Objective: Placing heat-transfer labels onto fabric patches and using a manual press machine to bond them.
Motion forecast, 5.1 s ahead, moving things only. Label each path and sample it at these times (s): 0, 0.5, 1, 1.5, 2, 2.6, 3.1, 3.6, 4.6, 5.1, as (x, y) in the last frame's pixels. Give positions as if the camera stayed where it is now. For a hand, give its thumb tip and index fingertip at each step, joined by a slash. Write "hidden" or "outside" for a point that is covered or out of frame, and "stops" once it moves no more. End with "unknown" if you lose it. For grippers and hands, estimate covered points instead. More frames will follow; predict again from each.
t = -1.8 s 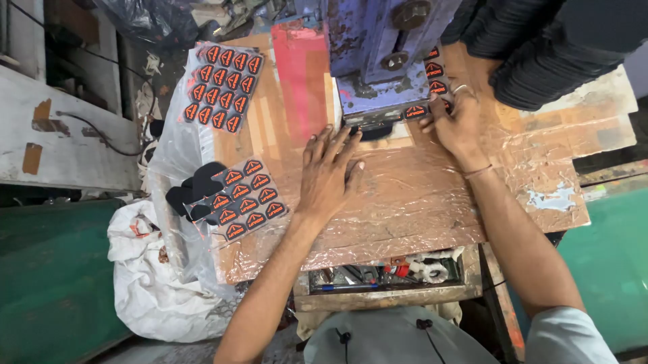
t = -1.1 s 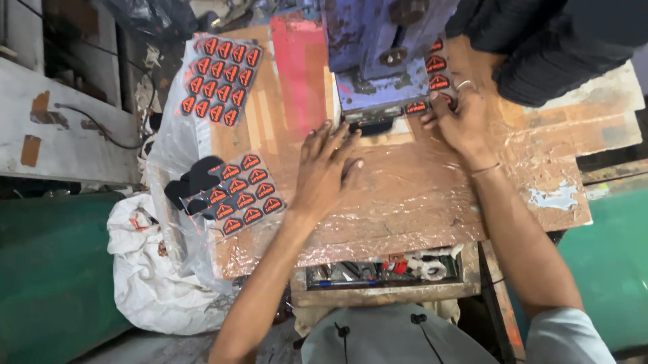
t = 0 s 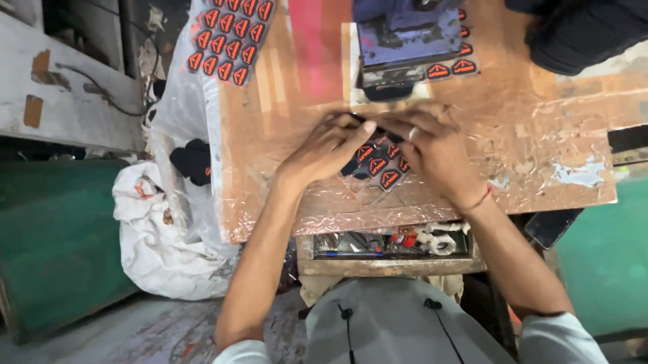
clear sheet of orange-black labels: (377, 165) (487, 153) (486, 141) (550, 145) (550, 145) (550, 145) (550, 145) (552, 158) (414, 82) (413, 82)
clear sheet of orange-black labels: (458, 55) (458, 55) (458, 55) (447, 46) (273, 139) (254, 141) stops
black fabric patch: (354, 147) (349, 132) (177, 172) hidden hidden hidden hidden hidden hidden hidden
black fabric patch: (388, 92) (388, 92) (388, 92) (393, 83) (233, 157) (222, 166) stops
left hand: (369, 127)/(367, 135) (386, 170)/(385, 147) (344, 129)/(303, 84) (389, 80)/(376, 49) (252, 180)/(226, 151) (383, 122)/(372, 81) (382, 125)/(372, 86) (376, 128)/(368, 90) stops
right hand: (401, 143)/(385, 127) (517, 146)/(519, 139) (532, 133)/(521, 132) (646, 55)/outside outside/(638, 75) (408, 133)/(411, 86) (411, 126)/(416, 88) (582, 156)/(588, 150) (440, 68)/(442, 64) (444, 72)/(440, 65)

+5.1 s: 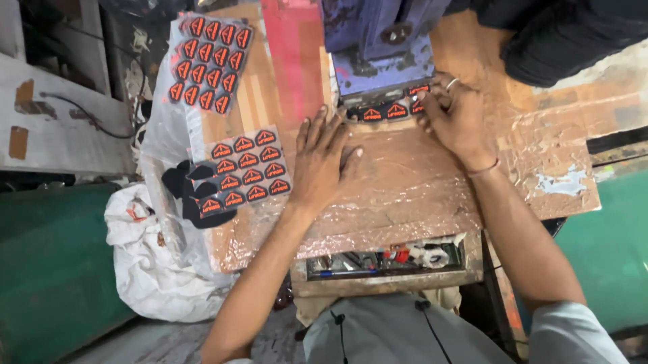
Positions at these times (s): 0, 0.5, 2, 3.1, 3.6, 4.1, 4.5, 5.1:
clear sheet of orange-black labels: (393, 108) (394, 108) (394, 108) (300, 150) (243, 166) (226, 174) stops
clear sheet of orange-black labels: (240, 173) (227, 202) (488, 145) hidden (517, 157) (517, 157) (517, 157) (543, 160)
black fabric patch: (208, 203) (195, 231) (166, 198) (149, 220) hidden hidden hidden hidden
black fabric patch: (375, 115) (375, 115) (375, 115) (271, 149) (216, 169) (198, 176) stops
black fabric patch: hidden hidden hidden hidden (392, 165) (360, 112) stops
left hand: (359, 151)/(348, 121) (207, 236)/(183, 221) (189, 203)/(150, 186) (305, 165)/(274, 128) (234, 189)/(199, 158) (358, 151)/(342, 107) (357, 150)/(348, 109) (357, 158)/(345, 118)
right hand: (422, 97)/(419, 89) (455, 176)/(457, 159) (522, 159)/(532, 148) unknown

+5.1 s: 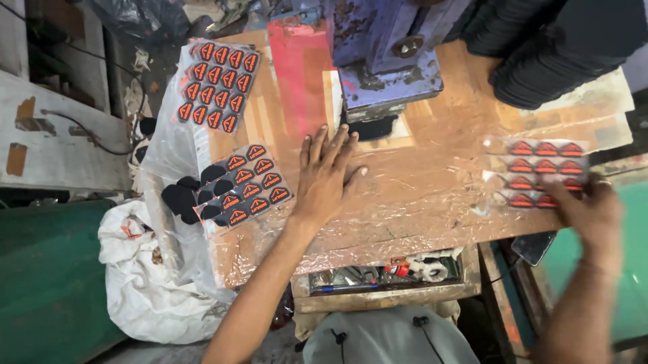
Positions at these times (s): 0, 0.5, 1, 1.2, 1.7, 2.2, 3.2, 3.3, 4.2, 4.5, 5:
clear sheet of orange-black labels: (241, 186) (241, 186) (241, 186) (241, 186) (241, 186) (227, 219) hidden hidden (511, 182) stops
clear sheet of orange-black labels: (535, 174) (390, 156) (392, 144) (389, 145) (390, 141) (397, 144) (397, 144) (397, 144) (394, 146) (387, 141) (293, 207)
black fabric patch: (215, 188) (215, 188) (215, 188) (215, 188) (215, 188) (197, 224) (338, 187) (333, 193) (182, 214) hidden hidden
black fabric patch: (372, 127) (372, 127) (372, 127) (372, 127) (372, 127) (372, 127) (372, 127) (372, 127) (356, 133) (367, 130) (253, 180)
left hand: (364, 171)/(353, 134) (363, 173)/(353, 135) (346, 164)/(351, 135) (346, 163)/(351, 135) (343, 169)/(346, 138) (219, 247)/(206, 238) (358, 220)/(315, 149) (347, 207)/(311, 159) (371, 140)/(326, 78) (367, 138)/(357, 107) (263, 208)/(256, 192)
right hand: (540, 182)/(577, 174) (426, 156)/(423, 138) (420, 140)/(422, 120) (417, 142)/(423, 119) (421, 144)/(422, 121) (444, 189)/(450, 165) unknown

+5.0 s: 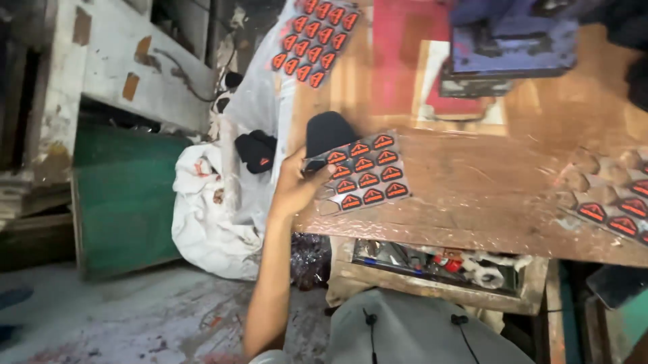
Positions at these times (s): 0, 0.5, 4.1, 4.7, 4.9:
clear sheet of orange-black labels: (605, 192) (605, 192) outside (476, 149) (482, 113)
clear sheet of orange-black labels: (359, 173) (333, 176) (308, 196) (298, 194) (298, 194)
black fabric patch: (330, 136) (295, 136) (281, 155) stops
left hand: (332, 168)/(328, 151) (362, 148)/(341, 112) (288, 178)/(266, 148) (444, 159)/(445, 115) (448, 161)/(446, 116)

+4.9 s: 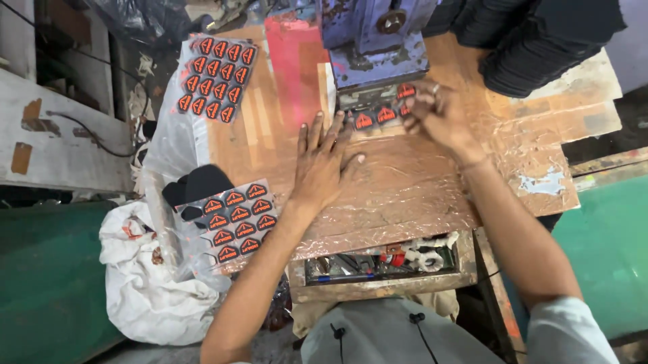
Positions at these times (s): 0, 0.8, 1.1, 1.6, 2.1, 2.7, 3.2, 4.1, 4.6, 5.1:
clear sheet of orange-black labels: (380, 111) (404, 101) (408, 96) (403, 101) (403, 101) (403, 101) (403, 101) (393, 97) (281, 155) (276, 164)
clear sheet of orange-black labels: (231, 222) (231, 222) (231, 222) (243, 238) (302, 225) (361, 190) (422, 223) (494, 161) stops
black fabric patch: (208, 187) (208, 187) (208, 187) (191, 215) (267, 188) (326, 153) (322, 175) (182, 184) hidden hidden
black fabric patch: (367, 117) (367, 117) (367, 117) (367, 117) (367, 117) (367, 117) (367, 117) (365, 112) (266, 177) (258, 186)
left hand: (362, 158)/(349, 118) (362, 157)/(346, 117) (357, 163)/(343, 123) (212, 226)/(197, 208) (279, 206)/(272, 184) (337, 154)/(341, 153) (328, 170)/(326, 160) (363, 112)/(340, 63) (281, 185)/(237, 149) (267, 190)/(229, 156)
right hand: (408, 102)/(405, 88) (408, 90)/(404, 89) (417, 100)/(417, 80) (478, 227)/(472, 223) (484, 223)/(478, 224) (384, 165)/(386, 156) (458, 189)/(454, 194) (570, 125)/(608, 98) unknown

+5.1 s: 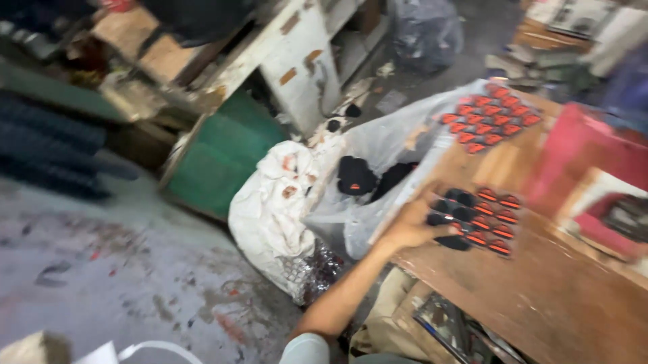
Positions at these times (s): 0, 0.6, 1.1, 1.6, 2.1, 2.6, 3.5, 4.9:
clear sheet of orange-black labels: (476, 219) (448, 191) (448, 191) (448, 191) (448, 191) (448, 191) (461, 191) (556, 353)
clear sheet of orange-black labels: outside outside outside outside (623, 275) (622, 260) (633, 260) (633, 260)
black fabric patch: (453, 223) (428, 196) (428, 196) (428, 196) (428, 196) (428, 196) (440, 191) (547, 278)
left hand: (452, 231)/(442, 184) (535, 243)/(540, 191) (566, 267)/(579, 224) (562, 266)/(579, 229) (545, 273)/(578, 231) (564, 264)/(581, 220) (476, 215)/(467, 173) (525, 303)/(552, 228)

